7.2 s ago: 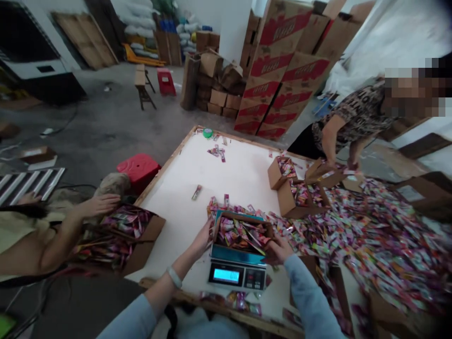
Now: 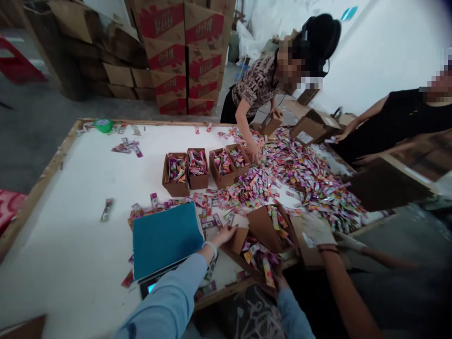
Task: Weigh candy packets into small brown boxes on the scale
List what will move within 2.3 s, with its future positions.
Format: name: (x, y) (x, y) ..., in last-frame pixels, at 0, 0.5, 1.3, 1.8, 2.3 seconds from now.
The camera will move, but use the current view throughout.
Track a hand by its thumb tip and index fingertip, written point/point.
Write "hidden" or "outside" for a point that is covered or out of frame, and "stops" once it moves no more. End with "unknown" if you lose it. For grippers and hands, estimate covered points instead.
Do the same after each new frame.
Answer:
small brown box of candy: (254, 254) (217, 238) (134, 249) stops
left hand: (237, 225)/(233, 222) (183, 226)/(183, 212) (43, 300)/(58, 291) (64, 290)/(77, 280) (73, 287)/(87, 277)

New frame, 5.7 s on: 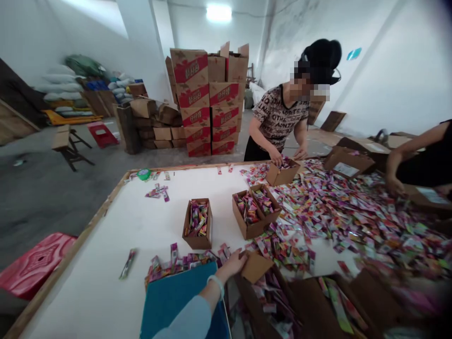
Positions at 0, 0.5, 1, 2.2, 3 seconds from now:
small brown box of candy: hidden (200, 316) (151, 326) (151, 326) (151, 337)

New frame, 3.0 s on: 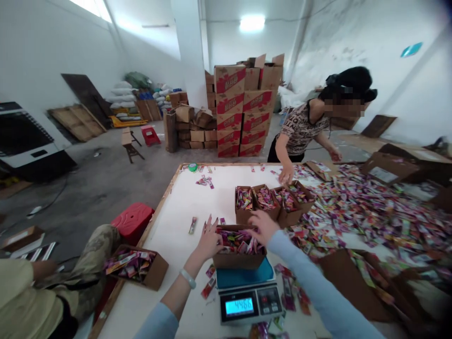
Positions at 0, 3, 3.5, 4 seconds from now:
small brown box of candy: (357, 282) hidden (339, 327) hidden
left hand: (223, 247)/(221, 247) (263, 254)/(262, 255) (306, 264)/(306, 264) unknown

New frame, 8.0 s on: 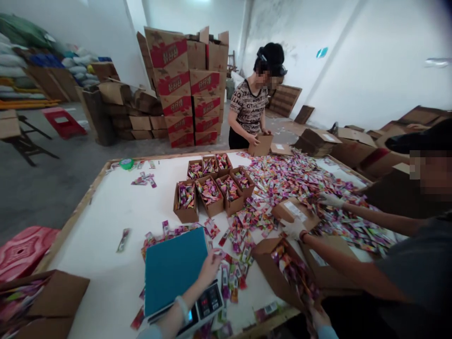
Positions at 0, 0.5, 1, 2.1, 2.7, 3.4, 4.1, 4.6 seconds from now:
pink candy packets: hidden hidden hidden (214, 240) (192, 233) (173, 245) (183, 235) (113, 279)

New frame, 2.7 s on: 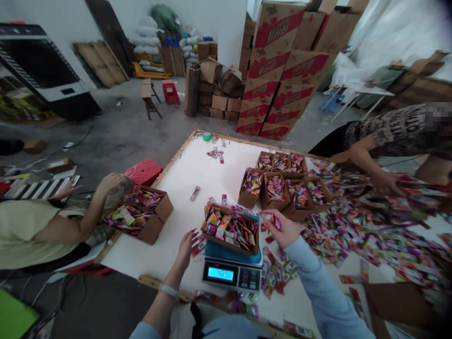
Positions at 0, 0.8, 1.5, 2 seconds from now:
pink candy packets: (272, 220) (250, 220) (262, 218) (209, 221)
left hand: (193, 231)/(197, 230) (187, 237)/(190, 234) (189, 237)/(193, 234) (187, 240)/(190, 237)
right hand: (266, 219)/(263, 215) (246, 224)/(244, 222) (256, 221)/(253, 213) (202, 228)/(204, 220)

